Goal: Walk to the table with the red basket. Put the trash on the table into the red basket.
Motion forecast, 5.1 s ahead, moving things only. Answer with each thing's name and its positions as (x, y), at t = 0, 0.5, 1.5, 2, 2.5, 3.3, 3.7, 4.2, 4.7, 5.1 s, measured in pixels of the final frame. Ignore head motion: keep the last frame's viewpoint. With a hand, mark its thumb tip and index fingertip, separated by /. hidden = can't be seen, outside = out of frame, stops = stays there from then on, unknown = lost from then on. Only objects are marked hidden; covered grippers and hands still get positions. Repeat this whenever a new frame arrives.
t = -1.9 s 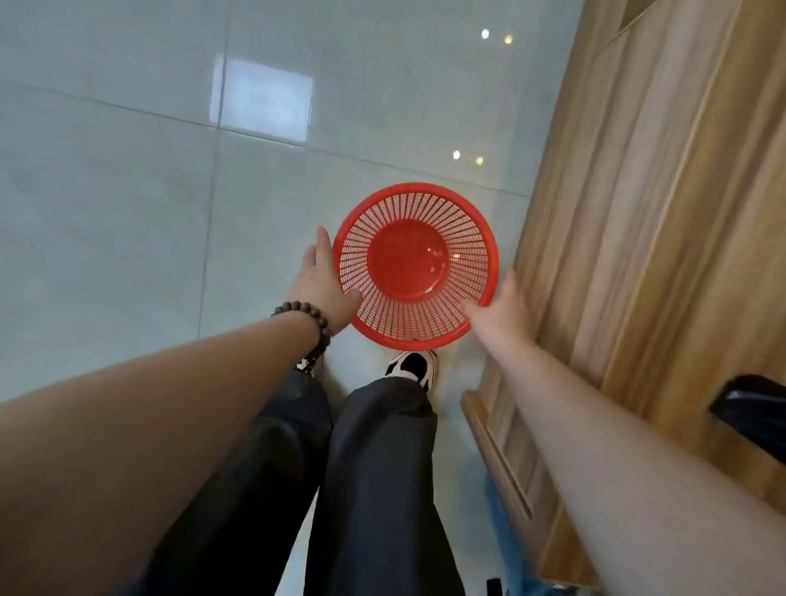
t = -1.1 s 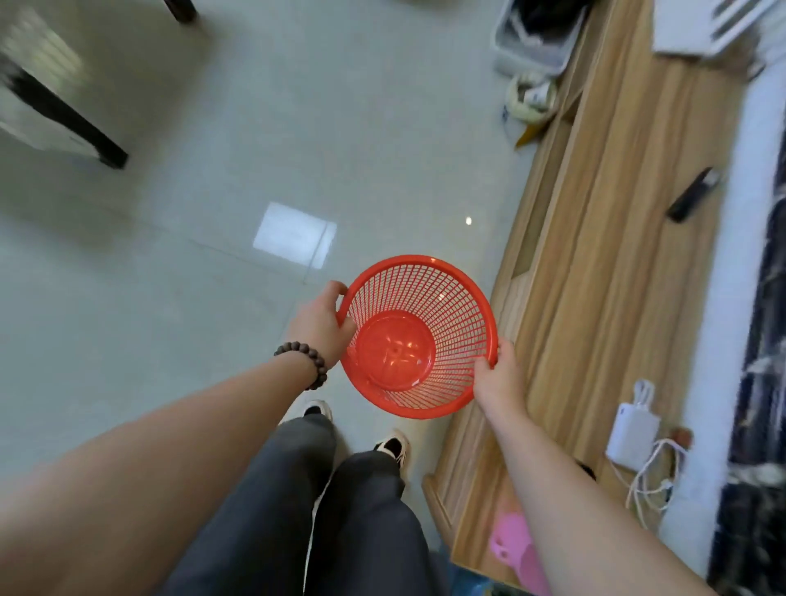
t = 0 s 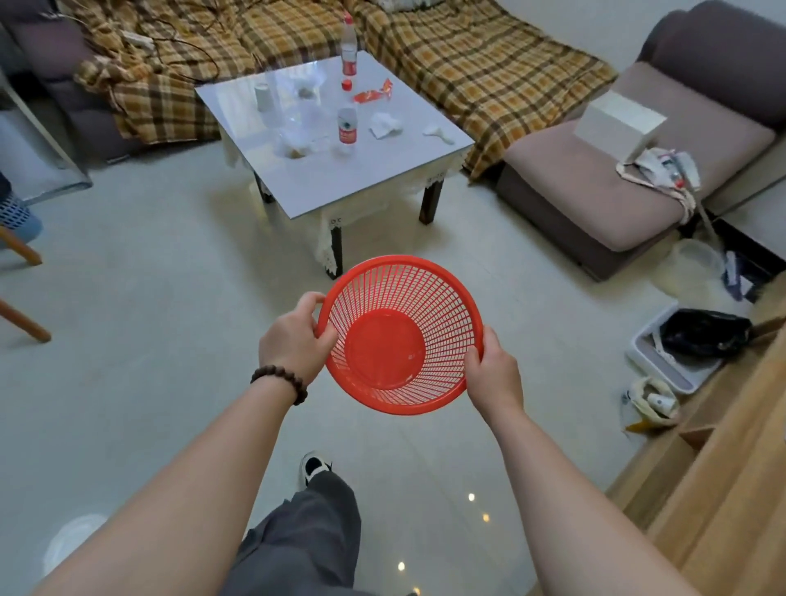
red plastic basket: (399, 334) (320, 200) (232, 81) (199, 93) (197, 120) (197, 108) (212, 77) (208, 80) (199, 106) (202, 111)
crumpled clear plastic bag: (293, 144) (293, 144) (293, 144) (293, 144) (293, 144) (261, 83) (208, 73) (206, 83) (210, 103) (212, 109)
small white paper strip: hidden hidden (314, 129) (314, 129) (314, 129) (314, 129) (314, 129) (314, 129) (314, 129) (299, 143)
left hand: (334, 317)/(327, 301) (257, 194)/(253, 181) (185, 77)/(175, 71) (157, 89)/(154, 81) (162, 113)/(158, 109) (166, 105)/(163, 101) (176, 76)/(179, 68) (176, 78)/(173, 71) (163, 104)/(166, 84) (165, 107)/(164, 89)
right hand: (472, 340)/(474, 324) (386, 200)/(386, 190) (276, 78)/(270, 74) (242, 94)/(236, 91) (267, 131)/(281, 122) (258, 93)/(254, 85) (213, 80)/(204, 73) (247, 86)/(258, 78) (312, 136)/(312, 135) (311, 146)/(308, 148)

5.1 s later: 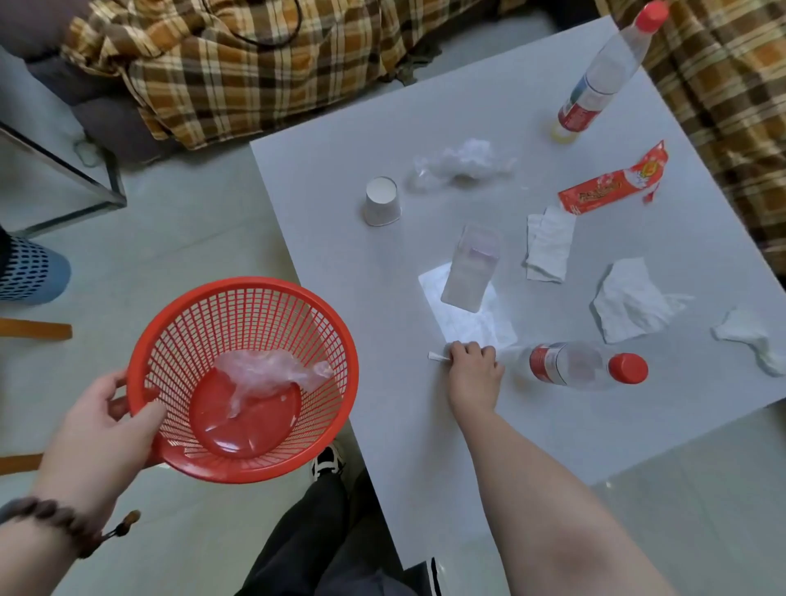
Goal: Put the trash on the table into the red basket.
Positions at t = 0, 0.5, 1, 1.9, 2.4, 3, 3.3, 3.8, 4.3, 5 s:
red plastic basket: (243, 379) (223, 363) (160, 287) (381, 200) (400, 175) (402, 73) (333, 2) outside (227, 40) (268, 11)
crumpled clear plastic bag: (267, 372) (235, 364) (160, 294) (381, 208) (395, 186) (369, 84) outside outside (225, 46) hidden
small white paper strip: (441, 358) (287, 306) hidden hidden hidden hidden hidden hidden hidden hidden
empty red-capped water bottle: (581, 366) (581, 366) (581, 366) (581, 366) (621, 300) (376, 145) (323, 97) (246, 56) (256, 106) (267, 84)
white paper cup: (381, 202) (381, 202) (381, 202) (381, 202) (381, 202) (381, 202) (381, 202) (381, 202) (348, 141) (275, 9)
left hand: (155, 413)/(148, 375) (142, 387)/(134, 354) (74, 292)/(76, 266) (309, 140)/(329, 114) (337, 112)/(352, 94) (316, 23)/outside outside outside (143, 8)/outside outside
right hand: (465, 365)/(454, 352) (318, 322)/(311, 321) (197, 279)/(215, 253) (594, 348)/(685, 344) (668, 333)/(688, 326) (391, 110)/(393, 93) (329, 51)/(354, 26) (306, 133)/(360, 114) (368, 199)/(382, 178) (260, 3)/outside

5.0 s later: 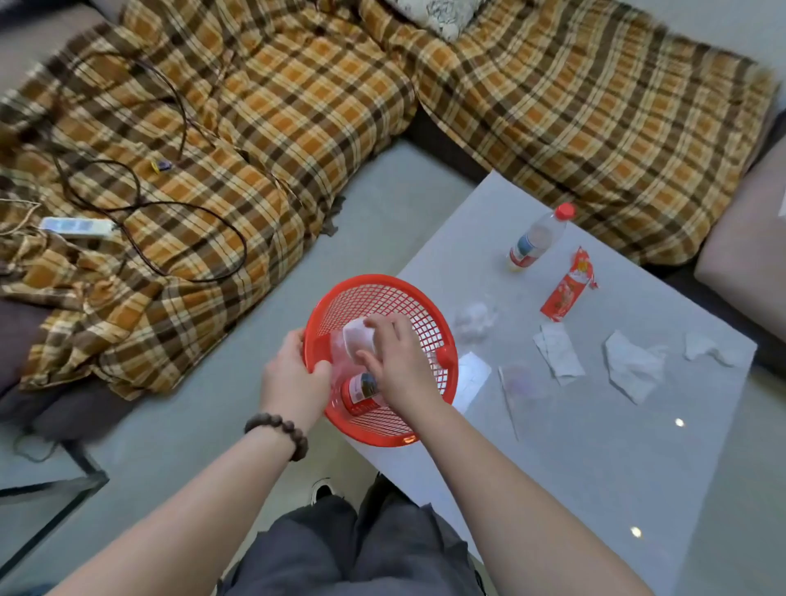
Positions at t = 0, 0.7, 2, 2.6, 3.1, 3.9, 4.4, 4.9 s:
red plastic basket: (381, 359) (418, 365) (416, 340) (341, 308) (188, 236) (340, 187) (438, 177) (452, 175)
empty red-capped water bottle: (367, 387) (426, 388) (451, 333) (385, 297) (250, 236) (358, 217) (444, 209) (452, 205)
white paper cup: (359, 338) (395, 357) hidden hidden hidden hidden hidden hidden
flat translucent plastic pouch: (524, 396) (524, 396) (377, 340) (307, 325) (165, 247) (325, 191) (423, 176) (437, 172)
crumpled clear plastic wrap: (474, 322) (474, 322) (474, 322) (474, 322) (474, 322) (474, 322) (474, 322) (483, 296)
left hand: (319, 361)/(325, 336) (369, 367)/(364, 342) (355, 350)/(357, 332) (269, 328)/(274, 299) (119, 234)/(124, 214) (298, 158)/(309, 150) (410, 143)/(422, 136) (433, 141)/(441, 137)
right hand: (360, 349)/(366, 320) (519, 383)/(559, 360) (400, 351)/(397, 320) (329, 315)/(323, 284) (178, 259)/(190, 217) (429, 303)/(467, 307) (456, 305)/(491, 313) (487, 294)/(487, 297)

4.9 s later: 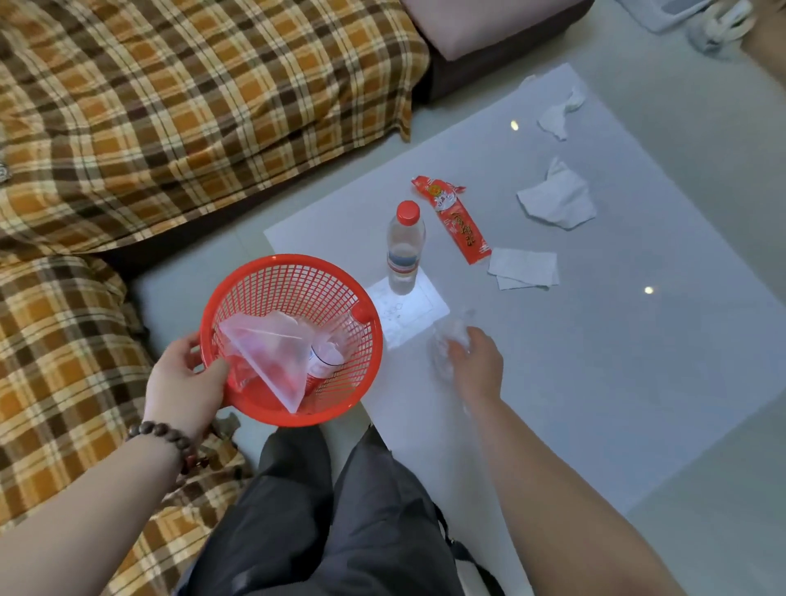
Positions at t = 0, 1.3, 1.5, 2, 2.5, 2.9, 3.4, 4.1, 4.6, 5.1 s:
red plastic basket: (291, 340) (227, 239) (199, 228) (194, 198) (216, 169) (189, 183) (74, 141) (120, 12) outside outside
empty red-capped water bottle: (333, 350) (264, 261) (227, 249) (218, 223) (252, 215) (224, 218) (127, 178) (151, 47) outside outside
flat translucent plastic pouch: (271, 353) (202, 253) (171, 240) (167, 211) (197, 194) (167, 206) (67, 170) (104, 32) outside outside
crumpled clear plastic wrap: (451, 340) (260, 216) (229, 209) (227, 180) hidden hidden hidden hidden hidden hidden
red-capped bottle with yellowish residue: (405, 246) (405, 246) (397, 245) (330, 116) (232, 127) (256, 154) (157, 116) (190, 14) outside outside
left hand: (229, 359)/(221, 336) (148, 240)/(153, 221) (122, 226)/(124, 207) (122, 193)/(123, 177) (141, 173)/(145, 150) (113, 183)/(106, 166) outside/(9, 138) (53, 27)/outside outside outside
right hand: (458, 342)/(457, 339) (381, 222)/(408, 177) (389, 216)/(399, 197) (318, 103)/(332, 83) (232, 117)/(235, 91) (178, 128)/(275, 54) (151, 162)/(175, 110) (187, 46)/(207, 5) outside outside

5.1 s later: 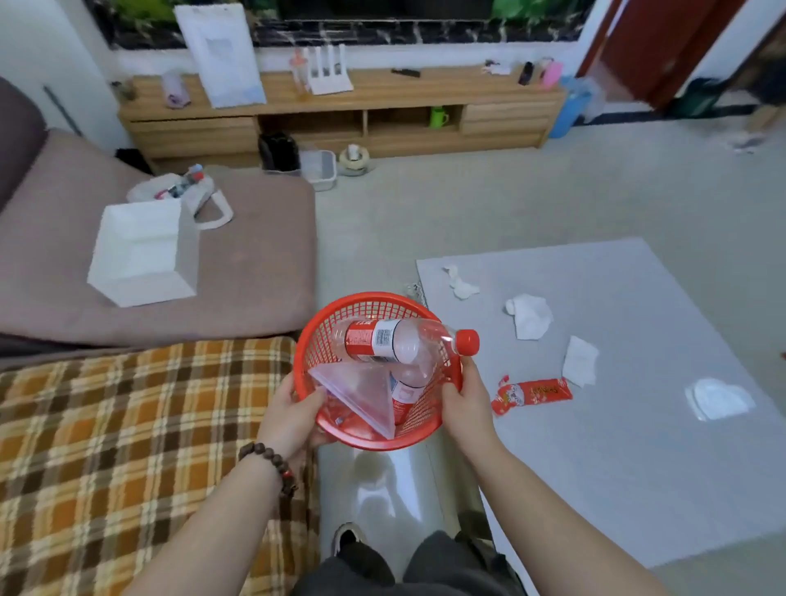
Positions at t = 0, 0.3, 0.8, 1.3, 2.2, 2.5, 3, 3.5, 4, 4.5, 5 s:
red plastic basket: (377, 370) (407, 335) (439, 291) (448, 283) (513, 243) (518, 242) (504, 236) (500, 249) (490, 259) (491, 234) (485, 223)
empty red-capped water bottle: (408, 390) (430, 360) (451, 314) (457, 310) hidden hidden (508, 254) (512, 275) (504, 285) hidden hidden
flat translucent plastic pouch: (361, 391) (389, 351) (425, 292) (438, 283) (493, 225) hidden hidden hidden hidden hidden hidden
red-capped bottle with yellowish residue: (402, 340) (432, 318) (465, 290) (475, 289) (567, 275) (561, 260) (532, 249) (526, 260) (514, 266) (500, 221) (508, 218)
red snack wrapper: (532, 393) (532, 393) (532, 393) (524, 394) (522, 232) (506, 225) (490, 225) (482, 236) (470, 246) (467, 228) (449, 198)
folded white tissue: (580, 361) (580, 361) (580, 361) (580, 361) (580, 361) (580, 361) (580, 361) (580, 361) (562, 358) (552, 216) (480, 237)
left hand: (327, 391)/(326, 375) (363, 344)/(363, 331) (403, 280)/(413, 264) (415, 267)/(432, 256) (491, 225)/(494, 213) (492, 219)/(495, 210) (482, 221)/(480, 211) (471, 238)/(483, 225) (462, 248)/(470, 240) (466, 230)/(465, 222) (459, 225)/(453, 216)
right hand: (449, 382)/(449, 348) (469, 346)/(478, 330) (508, 375)/(545, 379) (517, 392)/(535, 390) (510, 235)/(537, 221) (493, 233)/(516, 215) (556, 277)/(570, 266) (570, 361)/(584, 351) (567, 371)/(563, 369) (565, 233)/(559, 224) (518, 231)/(515, 222)

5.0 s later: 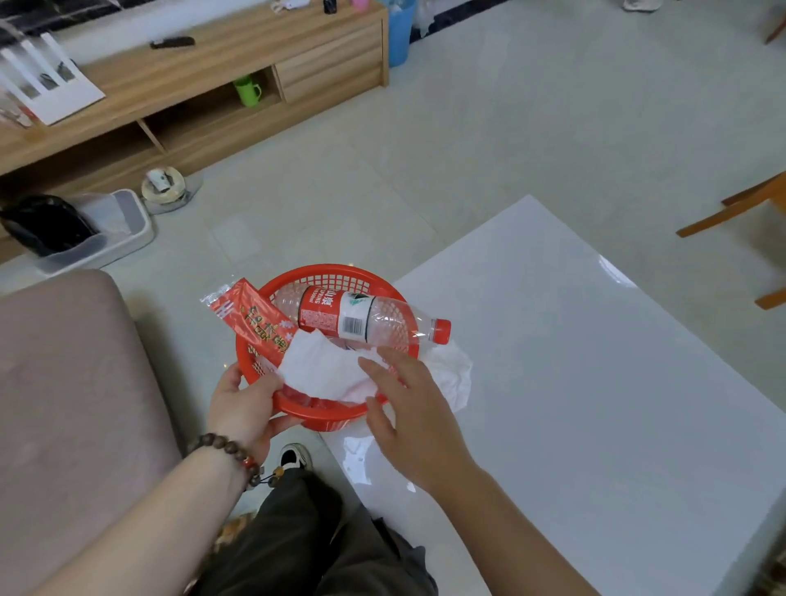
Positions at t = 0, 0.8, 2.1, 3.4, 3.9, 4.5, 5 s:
red plastic basket: (327, 344) (222, 397) (258, 354) (162, 387) (178, 389) (205, 367) (198, 369)
red-capped bottle with yellowish residue: (357, 317) (251, 367) (287, 331) (194, 359) (204, 362) (235, 345) (215, 347)
red snack wrapper: (255, 321) (143, 372) (177, 336) (68, 385) (83, 382) (109, 338) (95, 344)
folded white tissue: (329, 366) (229, 415) hidden (216, 406) (217, 414) (230, 411) (228, 416)
large crumpled white tissue: (450, 374) (440, 374) (224, 370) (153, 408) (164, 411) (184, 393) (175, 401)
small twisted white tissue: hidden (334, 373) (334, 373) (334, 373) (229, 341) outside outside
left hand: (283, 379)/(273, 356) (179, 445)/(166, 424) (203, 392)/(193, 371) (114, 434)/(108, 414) (122, 430)/(110, 413) (136, 395)/(119, 369) (127, 410)/(118, 382)
right hand: (370, 393)/(363, 361) (444, 407)/(436, 378) (229, 405)/(237, 371) (338, 388)/(328, 359) (321, 358)/(310, 359) (233, 301)/(220, 288) (174, 322)/(199, 301)

